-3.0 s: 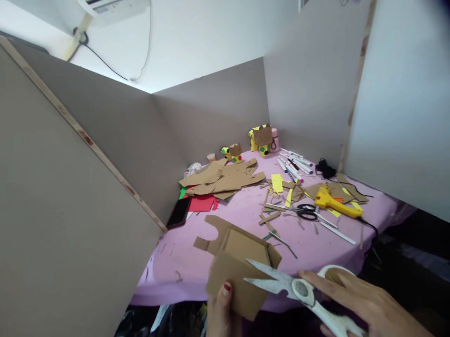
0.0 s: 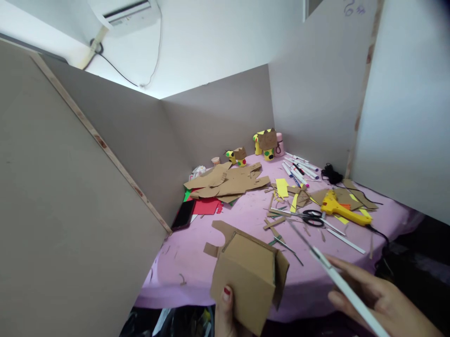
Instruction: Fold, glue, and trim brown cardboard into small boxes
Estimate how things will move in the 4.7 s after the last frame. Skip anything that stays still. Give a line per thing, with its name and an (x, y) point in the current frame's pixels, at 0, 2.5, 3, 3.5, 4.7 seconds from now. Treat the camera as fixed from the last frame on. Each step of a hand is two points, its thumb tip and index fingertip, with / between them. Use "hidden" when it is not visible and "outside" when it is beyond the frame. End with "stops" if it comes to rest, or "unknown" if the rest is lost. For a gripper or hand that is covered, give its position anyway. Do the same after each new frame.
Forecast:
white-handled scissors: (330, 269) (313, 281) (310, 289) (314, 296) (318, 289)
brown cardboard box: (247, 276) (252, 299) (259, 306) (267, 311) (272, 313)
left hand: (227, 280)/(229, 265) (227, 333)/(230, 266) outside/(234, 274) (239, 309)/(243, 268) (242, 277)/(252, 267)
right hand: (325, 298)/(310, 262) (336, 318)/(308, 269) (335, 327)/(306, 279) (337, 332)/(306, 285) (366, 325)/(318, 277)

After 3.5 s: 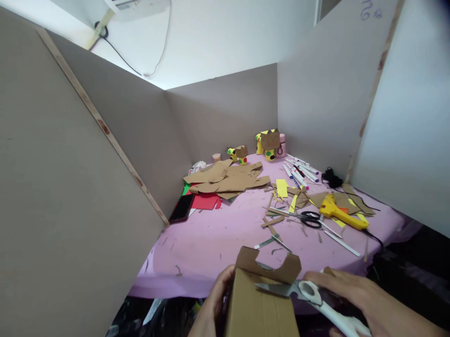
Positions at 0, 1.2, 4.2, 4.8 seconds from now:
brown cardboard box: (262, 304) (266, 306) hidden (243, 261)
left hand: (235, 300)/(239, 262) (239, 270)/(248, 262) unknown
right hand: (329, 327)/(301, 282) (356, 322)/(313, 275) unknown

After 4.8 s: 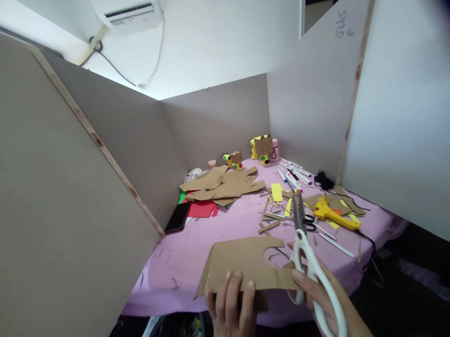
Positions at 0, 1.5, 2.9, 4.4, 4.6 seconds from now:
white-handled scissors: hidden outside hidden outside (345, 293)
brown cardboard box: (240, 270) (251, 333) outside outside outside
left hand: (236, 294)/(251, 283) outside/(224, 280) outside/(240, 298) outside/(239, 296) outside/(222, 291)

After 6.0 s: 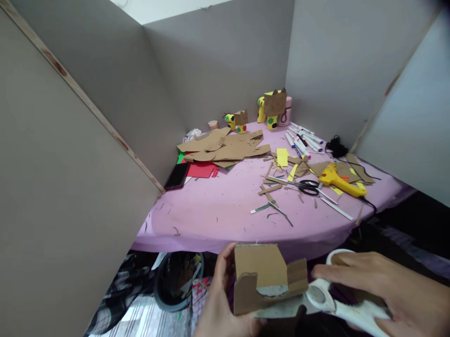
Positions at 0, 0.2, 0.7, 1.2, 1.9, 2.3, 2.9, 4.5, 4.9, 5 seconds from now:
white-handled scissors: (319, 296) (320, 297) (320, 301) (321, 304) (312, 282) (306, 270) (301, 202) (281, 186) (295, 235) (289, 235)
brown cardboard box: (262, 281) (263, 281) (266, 287) (267, 290) (268, 288) (263, 275) (247, 241) (252, 233) (245, 232) (248, 229)
U-notched cardboard flap: hidden hidden hidden hidden hidden hidden (244, 209) (273, 198) stops
left hand: (270, 314)/(238, 247) (274, 318)/(240, 247) (276, 323)/(244, 251) (277, 334)/(244, 253) (277, 327)/(248, 251) (267, 286)/(246, 233) (250, 230)/(242, 207) (257, 242)/(228, 197) (250, 244)/(226, 198) (252, 248)/(227, 198)

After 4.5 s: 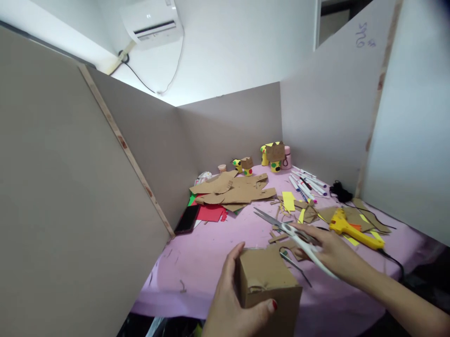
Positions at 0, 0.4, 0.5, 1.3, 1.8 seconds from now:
white-handled scissors: (294, 235) (317, 297) (311, 296) (310, 302) (306, 286)
left hand: (274, 302)/(242, 246) (267, 305)/(240, 246) (270, 311)/(241, 247) (279, 318)/(250, 252) (277, 303)/(252, 242)
right hand: (296, 248)/(286, 227) (350, 318)/(312, 279) (345, 319)/(305, 280) (362, 326)/(304, 295) (334, 314)/(312, 312)

